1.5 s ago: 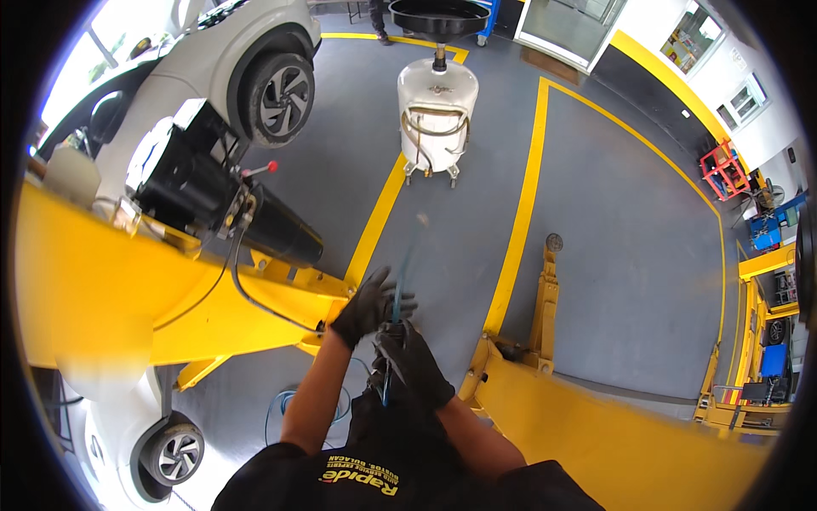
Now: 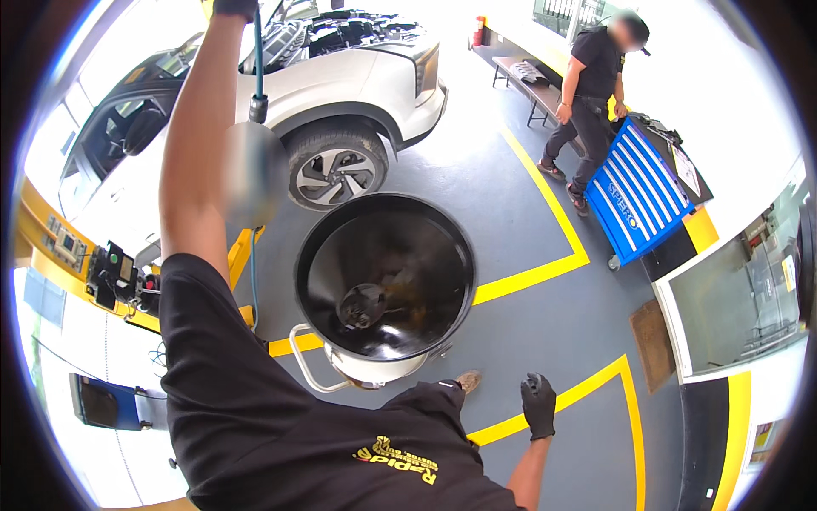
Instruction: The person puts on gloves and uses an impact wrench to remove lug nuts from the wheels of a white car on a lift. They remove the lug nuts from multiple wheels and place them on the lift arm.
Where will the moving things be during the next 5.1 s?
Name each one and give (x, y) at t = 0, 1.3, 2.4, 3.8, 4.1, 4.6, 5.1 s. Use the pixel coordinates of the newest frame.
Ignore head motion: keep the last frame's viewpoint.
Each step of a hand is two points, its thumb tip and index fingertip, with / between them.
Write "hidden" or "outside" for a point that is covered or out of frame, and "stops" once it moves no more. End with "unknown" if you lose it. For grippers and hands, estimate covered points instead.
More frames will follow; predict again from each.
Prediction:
grey and red impact wrench: hidden hidden (595, 197) (617, 131) (620, 129) (627, 132) (613, 205)
blue air hose: (259, 77) (586, 163) (586, 167) (583, 156) (587, 154) (595, 146) (591, 193)
deep blue drawer with spray cans: (605, 224) (614, 195) (603, 195) stops
left hand: outside (587, 150)/(582, 152) (597, 177)/(594, 180) (599, 163)/(598, 163) (603, 162)/(603, 161) (613, 155)/(614, 162) (602, 176)/(601, 181)
right hand: (525, 383)/(532, 373) (634, 220)/(624, 223) (603, 208)/(604, 213) (610, 135)/(609, 138) (615, 133)/(614, 137) (622, 137)/(621, 140) (604, 203)/(603, 204)

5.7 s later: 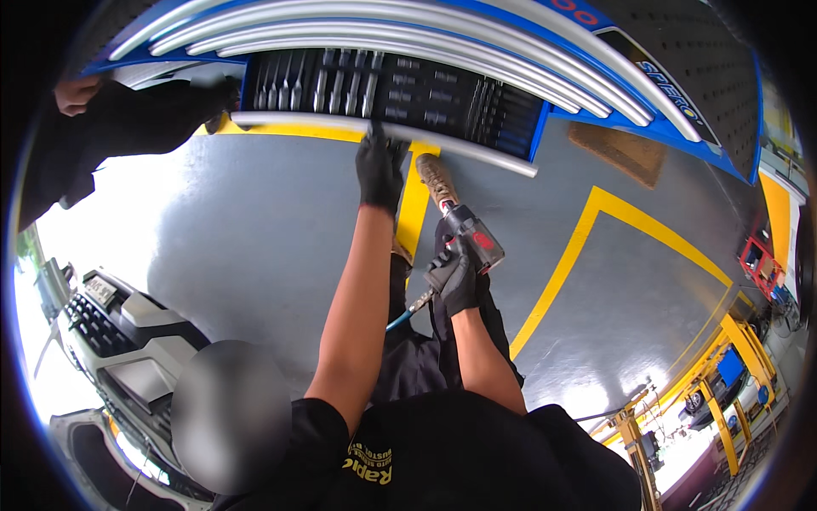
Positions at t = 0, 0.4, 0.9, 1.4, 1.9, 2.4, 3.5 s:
grey and red impact wrench: (471, 239) (468, 259) (470, 262) (465, 261) (466, 262) (471, 261) (330, 349)
blue air hose: (400, 319) (382, 318) (381, 303) (373, 307) (373, 305) (376, 306) (389, 412)
blue drawer with socket set: (387, 100) (387, 144) (393, 135) stops
black deep impact socket: hidden (514, 137) (514, 137) (514, 137) (514, 137) (513, 135) (280, 464)
left hand: (373, 124)/(388, 127) (358, 223)/(372, 235) (506, 124)/(504, 102) (495, 115)/(492, 109) (513, 142)/(520, 122) (498, 154)/(511, 138) (268, 470)/(270, 468)
right hand: (457, 240)/(449, 241) (460, 230)/(443, 218) (466, 232)/(451, 217) (467, 231)/(451, 215) (467, 232)/(450, 220) (440, 227)/(442, 211) (329, 350)/(341, 356)

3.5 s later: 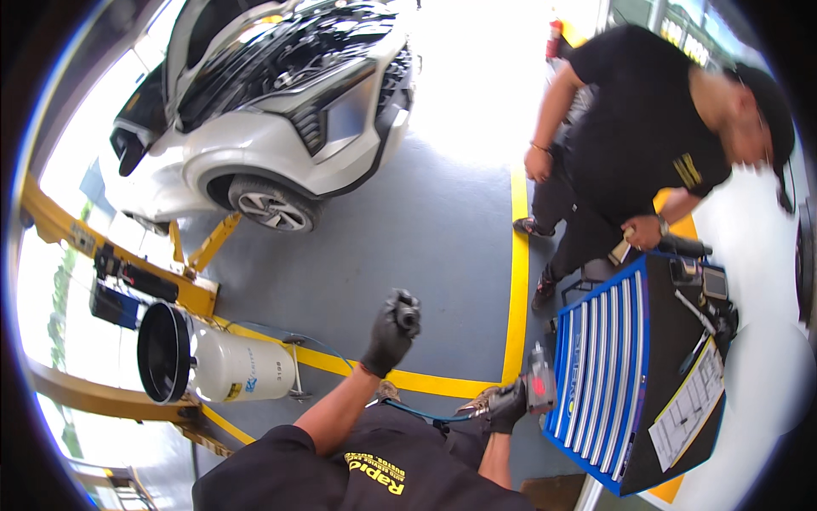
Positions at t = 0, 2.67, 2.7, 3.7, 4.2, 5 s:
grey and red impact wrench: (539, 383) (227, 243) (230, 245) (274, 233) stops
blue air hose: (428, 415) (246, 237) (251, 239) (266, 262) (268, 266) (271, 270)
black deep impact socket: (406, 314) (238, 223) (241, 225) (278, 214) stops
left hand: (393, 294)/(405, 301) (238, 224)/(239, 229) (241, 227)/(241, 231) (276, 210)/(279, 214) stops
right hand: (522, 379)/(515, 385) (225, 245)/(233, 239) (228, 248)/(236, 242) (272, 237)/(280, 231) stops

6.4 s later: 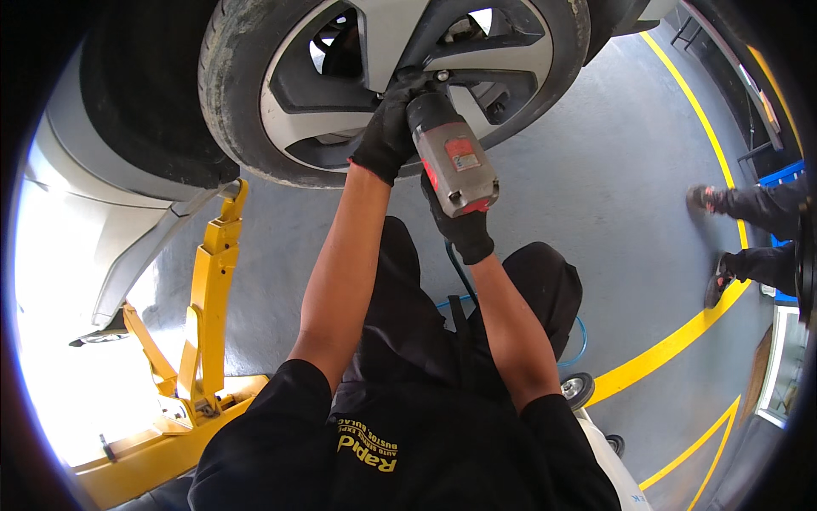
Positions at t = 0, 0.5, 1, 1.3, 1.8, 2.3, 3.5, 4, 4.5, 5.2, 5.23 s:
grey and red impact wrench: (452, 156) (440, 175) (497, 178) (484, 153) (477, 160) (501, 186) (484, 193) (485, 181) (471, 183) stops
blue air hose: (457, 294) (447, 299) (473, 302) (469, 300) (460, 298) (469, 304) (453, 300) stops
black deep impact socket: (413, 126) (432, 111) (451, 96) (449, 102) (444, 113) (440, 123) (452, 124) (450, 114) (441, 110) stops
chrome lug nuts: (419, 100) (423, 112) (426, 124) (423, 125) (418, 126) (414, 127) hidden hidden hidden hidden hidden
left hand: (417, 81)/(429, 85) (411, 85)/(423, 88) (419, 96)/(432, 93) (457, 87)/(464, 90) (449, 77)/(465, 85) (397, 117)/(411, 116) (430, 103)/(453, 103) (440, 109)/(466, 114) (437, 107)/(463, 116) (437, 103)/(457, 108) (437, 103)/(458, 108)
right hand: (422, 189)/(424, 165) (414, 204)/(414, 174) (468, 205)/(467, 198) (453, 171)/(456, 169) (445, 176)/(444, 180) (468, 219)/(471, 207) (448, 211)/(451, 201) (453, 201)/(453, 203) (438, 200)/(440, 201) (440, 197)/(442, 209) (440, 197)/(443, 209)

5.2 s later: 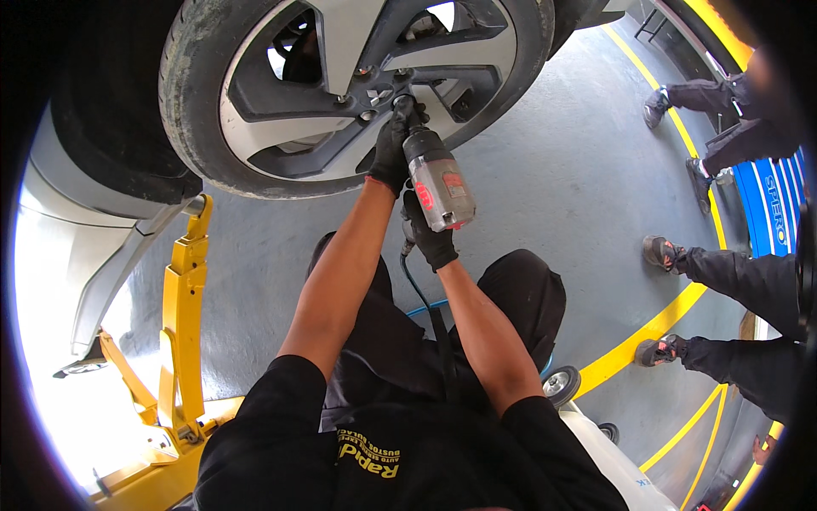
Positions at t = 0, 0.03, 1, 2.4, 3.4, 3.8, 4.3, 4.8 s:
grey and red impact wrench: (438, 183) (438, 183) (417, 187) (439, 229) (413, 376) (348, 440) (363, 450) (377, 442)
blue air hose: (428, 307) (428, 307) (423, 309) (409, 310) (298, 368) (282, 350) (267, 342) (270, 343)
black deep impact socket: (407, 111) (408, 111) (376, 124) (405, 147) (373, 314) (313, 394) (330, 405) (343, 400)
chrome lug nuts: hidden hidden hidden (384, 147) (154, 441) (153, 444) (148, 438) (158, 447)
left hand: (401, 104)/(421, 108) (401, 104)/(422, 108) (366, 130)/(392, 136) (366, 126)/(389, 127) (177, 444)/(175, 451) (177, 445)/(175, 445) (174, 438)/(170, 441) (173, 439)/(167, 438)
right hand: (407, 199)/(410, 212) (407, 199)/(411, 212) (399, 224)/(391, 203) (411, 252)/(412, 244) (384, 405)/(388, 390) (337, 462)/(340, 447) (351, 467)/(356, 467) (364, 462)/(367, 461)

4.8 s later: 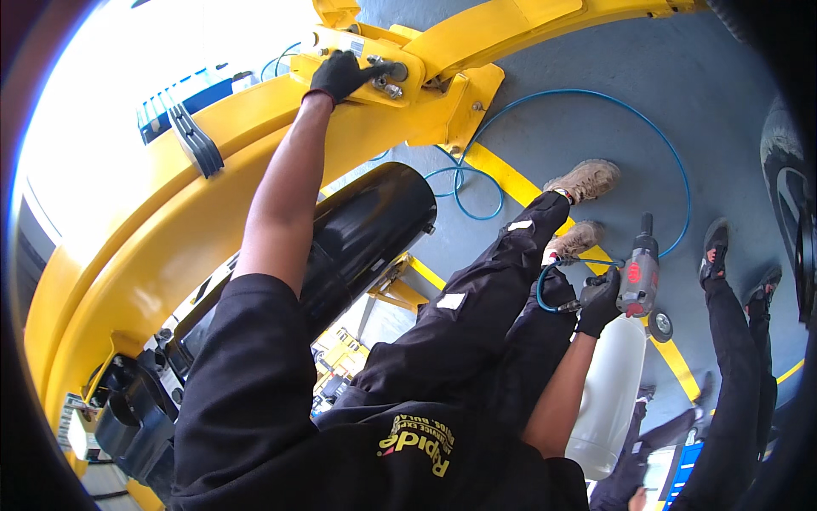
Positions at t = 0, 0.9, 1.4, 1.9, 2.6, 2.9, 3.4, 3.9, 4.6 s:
grey and red impact wrench: (638, 276) (640, 276) (644, 297) outside outside outside outside (381, 472) (366, 396)
blue air hose: (632, 109) (634, 113) (676, 169) outside (335, 497) (335, 491) (327, 476) (330, 432) (384, 444)
black deep impact socket: (647, 225) (647, 222) (672, 246) hidden hidden hidden hidden hidden hidden
left hand: (386, 69)/(361, 59) (377, 52)/(368, 53) (557, 110)/(578, 80) outside outside outside outside (358, 460)/(365, 452) (341, 358)/(349, 368)
right hand: (611, 270)/(611, 270) (604, 275)/(608, 270) (602, 301)/(637, 304) outside outside outside outside (388, 479)/(393, 473) (374, 423)/(367, 412)

